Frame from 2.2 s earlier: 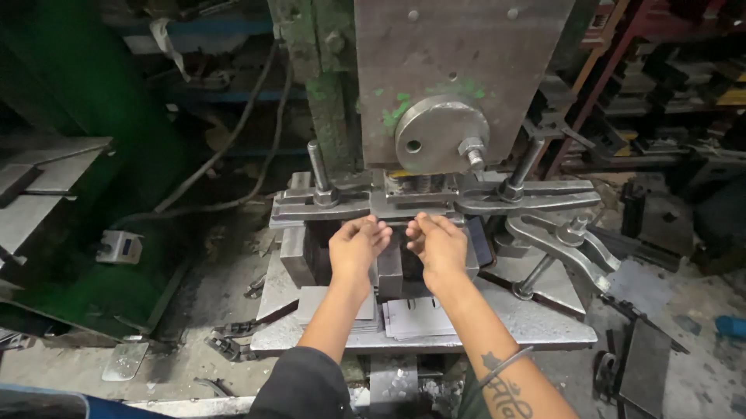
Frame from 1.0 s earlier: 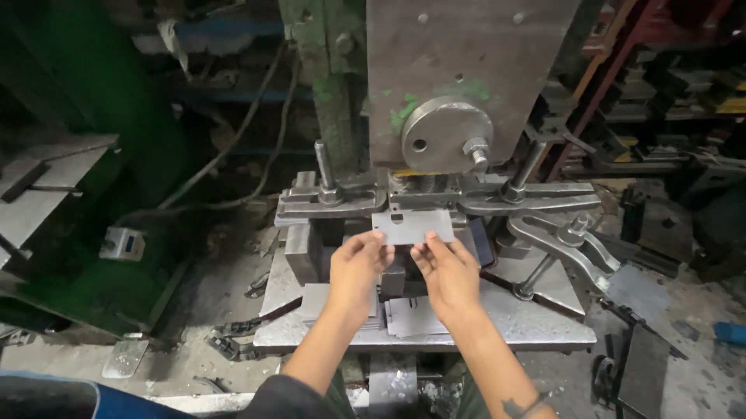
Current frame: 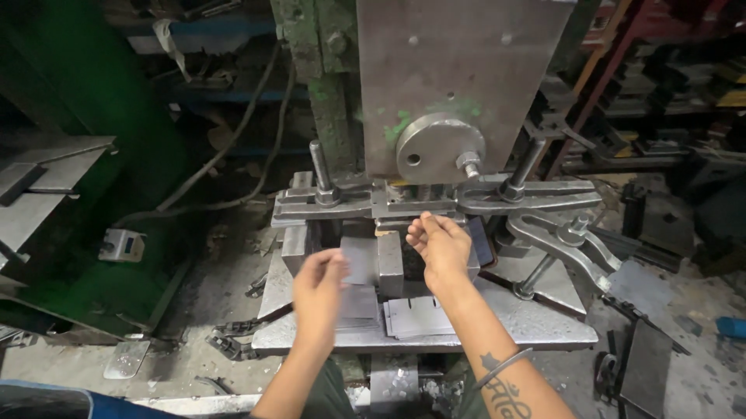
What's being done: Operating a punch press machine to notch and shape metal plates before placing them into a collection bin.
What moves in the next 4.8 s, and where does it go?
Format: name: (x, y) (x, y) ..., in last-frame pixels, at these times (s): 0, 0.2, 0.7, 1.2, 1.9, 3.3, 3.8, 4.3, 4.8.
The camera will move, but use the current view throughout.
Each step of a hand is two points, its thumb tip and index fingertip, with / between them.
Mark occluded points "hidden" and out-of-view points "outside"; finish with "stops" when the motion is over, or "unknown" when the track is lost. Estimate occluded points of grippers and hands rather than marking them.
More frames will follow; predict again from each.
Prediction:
grey metal plate: (410, 207) (409, 205) (425, 290) (424, 314) (415, 317) stops
grey metal plate: (347, 303) (347, 303) (314, 303) (297, 301) (405, 209) (410, 203) (409, 226) (406, 216) (409, 203)
left hand: (339, 256)/(340, 253) (300, 299)/(281, 291) (277, 305)/(281, 304) (251, 303)/(265, 307) (368, 220)/(372, 219) (372, 214)/(377, 216) (394, 254)/(400, 261) (371, 220)/(375, 218) (373, 218)/(377, 216)
right hand: (427, 213)/(427, 216) (425, 216)/(421, 214) (450, 306)/(441, 309) (447, 324)/(436, 334) (420, 217)/(416, 219) (422, 213)/(422, 217) (411, 247)/(406, 234) (422, 219)/(425, 226) (425, 212)/(424, 215)

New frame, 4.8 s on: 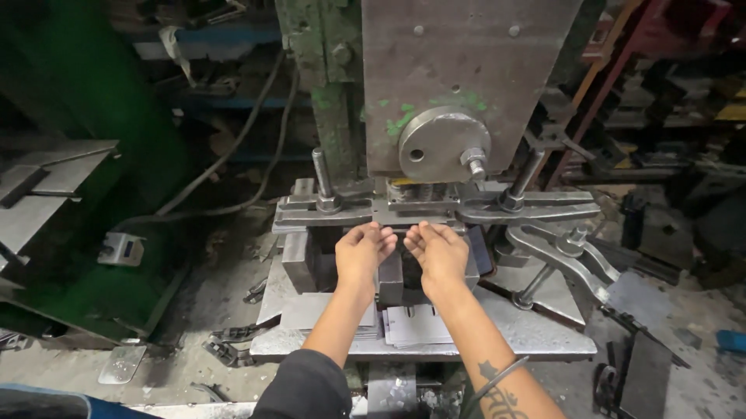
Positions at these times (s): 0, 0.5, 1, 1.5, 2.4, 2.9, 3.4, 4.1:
grey metal plate: (410, 213) (410, 213) (423, 299) (421, 326) (415, 324) stops
grey metal plate: (310, 311) (310, 311) (290, 318) (363, 278) (408, 215) (414, 214) (416, 241) (410, 214)
left hand: (375, 227)/(378, 226) (316, 290)/(315, 282) (241, 334)/(255, 335) (315, 289)/(330, 284) (373, 227)/(375, 225) (375, 225)/(378, 224) (370, 270)/(375, 263) (371, 229)/(375, 226)
right hand: (426, 222)/(426, 225) (424, 224)/(419, 225) (440, 315)/(433, 322) (426, 323)/(419, 333) (423, 223)/(420, 228) (423, 226)/(420, 232) (422, 244)/(423, 236) (426, 222)/(426, 226)

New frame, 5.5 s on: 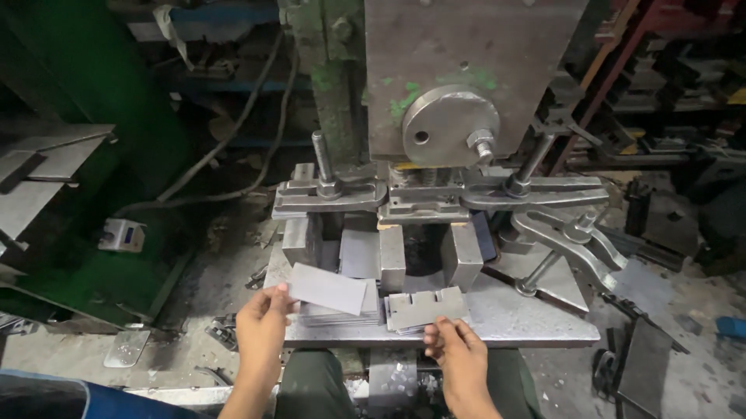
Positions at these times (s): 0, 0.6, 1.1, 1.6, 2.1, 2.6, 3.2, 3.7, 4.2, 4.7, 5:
grey metal plate: (328, 289) (411, 206) (413, 198) (413, 197) (417, 220) (411, 198) (415, 198) (414, 201) (428, 303) (418, 308) (418, 308)
grey metal plate: hidden (327, 298) (327, 298) (327, 298) (327, 298) (327, 298) (327, 298) (327, 298) (322, 273) (411, 211) (417, 195)
left hand: (282, 291)/(293, 293) (370, 213)/(377, 215) (372, 209)/(373, 209) (373, 208)/(376, 208) (380, 251)/(389, 254) (371, 207)/(371, 205) (370, 221)/(371, 221) (307, 311)/(306, 308) (270, 281)/(281, 281) (369, 217)/(374, 219) (373, 209)/(376, 207)
right hand: (443, 322)/(438, 325) (425, 218)/(419, 218) (425, 208)/(421, 212) (424, 207)/(420, 211) (423, 235)/(420, 220) (425, 209)/(426, 212) (430, 207)/(429, 211) (428, 211)/(423, 211) (443, 315)/(436, 319) (428, 223)/(424, 227) (430, 205)/(429, 210)

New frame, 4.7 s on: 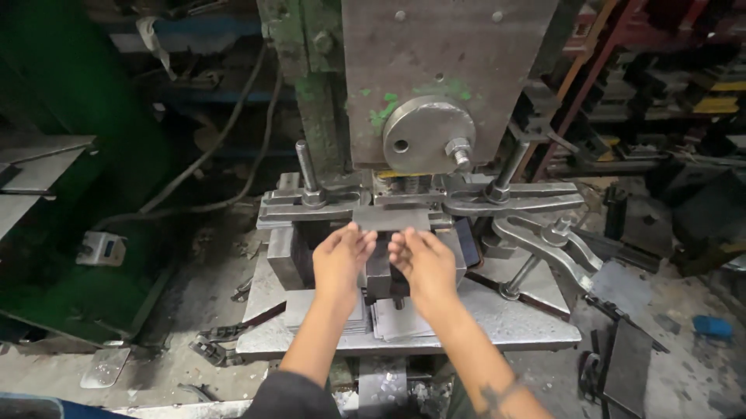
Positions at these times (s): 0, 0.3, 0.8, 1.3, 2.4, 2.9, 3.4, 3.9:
grey metal plate: (390, 218) (397, 202) (398, 203) (399, 204) (393, 206) (394, 206) (400, 235) (408, 314)
left hand: (353, 225)/(359, 227) (357, 217)/(360, 215) (358, 218)/(363, 216) (361, 217)/(365, 217) (354, 223)/(357, 219) (297, 283)/(289, 271) (263, 314)/(271, 308) (267, 310)/(276, 326)
right hand: (412, 230)/(408, 234) (413, 212)/(412, 217) (415, 213)/(412, 218) (401, 225)/(398, 226) (412, 214)/(410, 219) (411, 215)/(406, 220) (419, 248)/(415, 250) (429, 324)/(420, 337)

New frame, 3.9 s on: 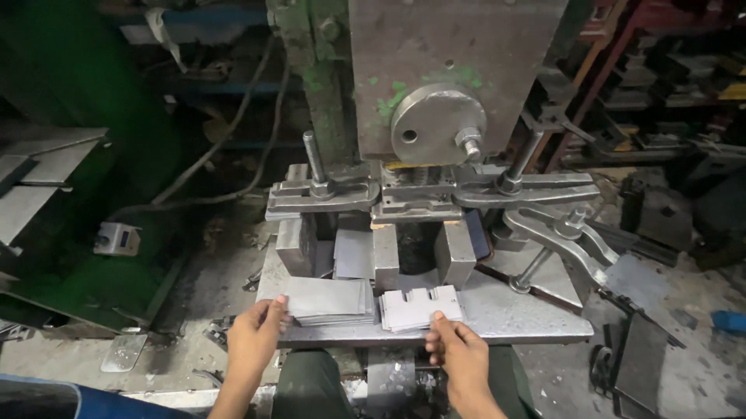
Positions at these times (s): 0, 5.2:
grey metal plate: (323, 297) (403, 250)
left hand: (280, 300)/(288, 315) (334, 271)/(344, 283)
right hand: (441, 317)/(432, 330) (482, 323)/(477, 308)

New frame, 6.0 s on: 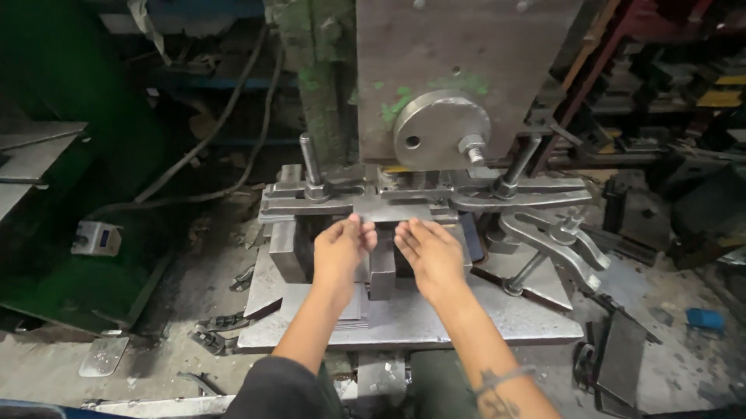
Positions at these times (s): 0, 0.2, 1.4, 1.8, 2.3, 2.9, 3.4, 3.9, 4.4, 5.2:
grey metal plate: (392, 209) (384, 206) (386, 200) (387, 200) (383, 219) (383, 199) (387, 197) (403, 256) (408, 313) (399, 319)
grey metal plate: (345, 308) (345, 308) (345, 308) (345, 308) (345, 308) (345, 308) (345, 308) (345, 308) (311, 309) (378, 224)
left hand: (354, 218)/(365, 220) (343, 218)/(351, 217) (349, 215)/(356, 215) (350, 214)/(356, 218) (358, 233)/(363, 237) (345, 217)/(351, 213) (348, 216)/(353, 218) (270, 311)/(250, 307) (271, 323)/(276, 327) (335, 241)/(346, 236)
right hand: (417, 221)/(418, 223) (405, 212)/(405, 216) (408, 206)/(406, 210) (386, 230)/(385, 222) (401, 222)/(402, 222) (399, 206)/(400, 210) (402, 206)/(402, 211) (428, 275)/(421, 278) (429, 325)/(423, 336) (397, 259)/(390, 246)

